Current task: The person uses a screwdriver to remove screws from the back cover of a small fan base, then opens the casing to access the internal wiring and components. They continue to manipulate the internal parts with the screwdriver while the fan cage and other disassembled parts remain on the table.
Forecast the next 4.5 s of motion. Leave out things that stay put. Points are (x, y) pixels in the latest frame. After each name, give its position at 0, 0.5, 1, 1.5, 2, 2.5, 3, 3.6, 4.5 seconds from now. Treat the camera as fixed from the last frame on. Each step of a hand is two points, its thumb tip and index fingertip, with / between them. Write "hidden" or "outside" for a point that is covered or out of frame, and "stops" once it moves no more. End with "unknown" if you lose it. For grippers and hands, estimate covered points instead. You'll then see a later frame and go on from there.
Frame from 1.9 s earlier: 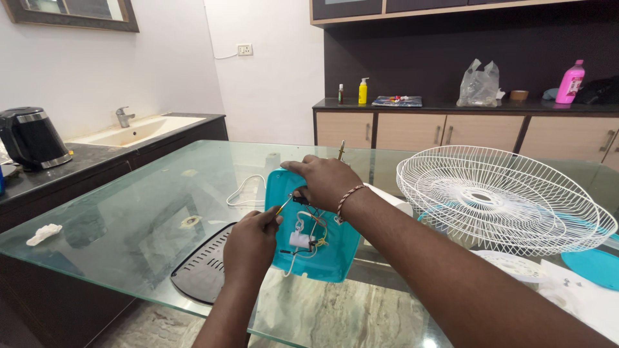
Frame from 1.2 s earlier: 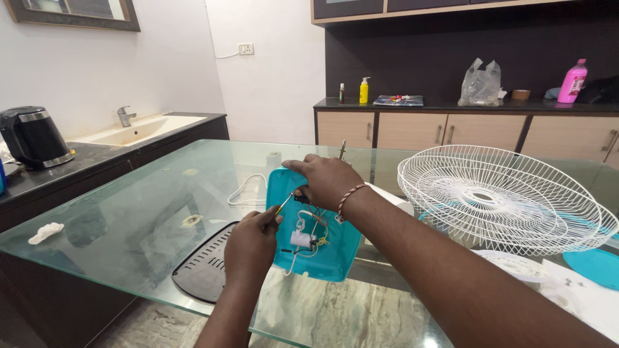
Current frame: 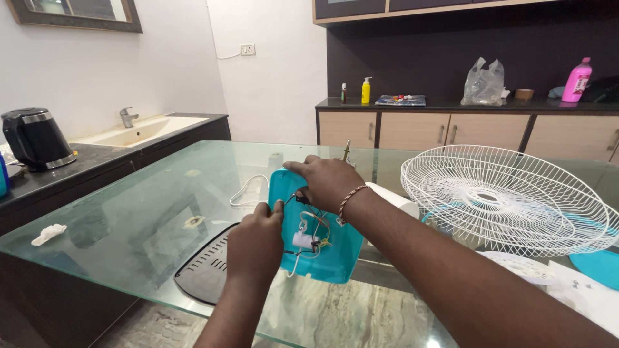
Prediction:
left hand: (271, 223)/(279, 201) (276, 216)/(274, 201) (281, 214)/(281, 223) (279, 208)/(275, 208) (274, 214)/(275, 203) (284, 209)/(276, 220) (283, 206)/(280, 217) (284, 207)/(280, 215) (275, 212)/(271, 218)

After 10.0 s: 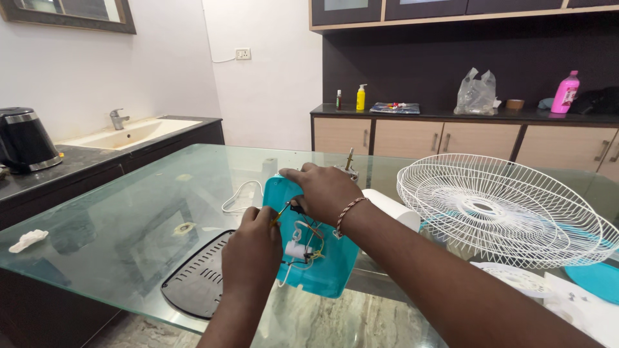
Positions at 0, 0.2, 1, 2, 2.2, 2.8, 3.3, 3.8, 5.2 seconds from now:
teal fan base with motor body: (310, 240) (312, 241) (342, 232) (348, 234) stops
yellow-handled screwdriver: (277, 217) (266, 216) (315, 194) (341, 224) stops
left hand: (276, 224)/(272, 218) (269, 220)/(263, 217) (318, 186)/(328, 194) (327, 202)/(317, 172) stops
right hand: (295, 203)/(282, 171) (295, 204)/(282, 174) (344, 190)/(338, 165) (344, 237)/(341, 212) (344, 233)/(341, 210) (345, 234)/(341, 213) (347, 227)/(338, 227) (341, 224)/(326, 218) (338, 226)/(337, 218)

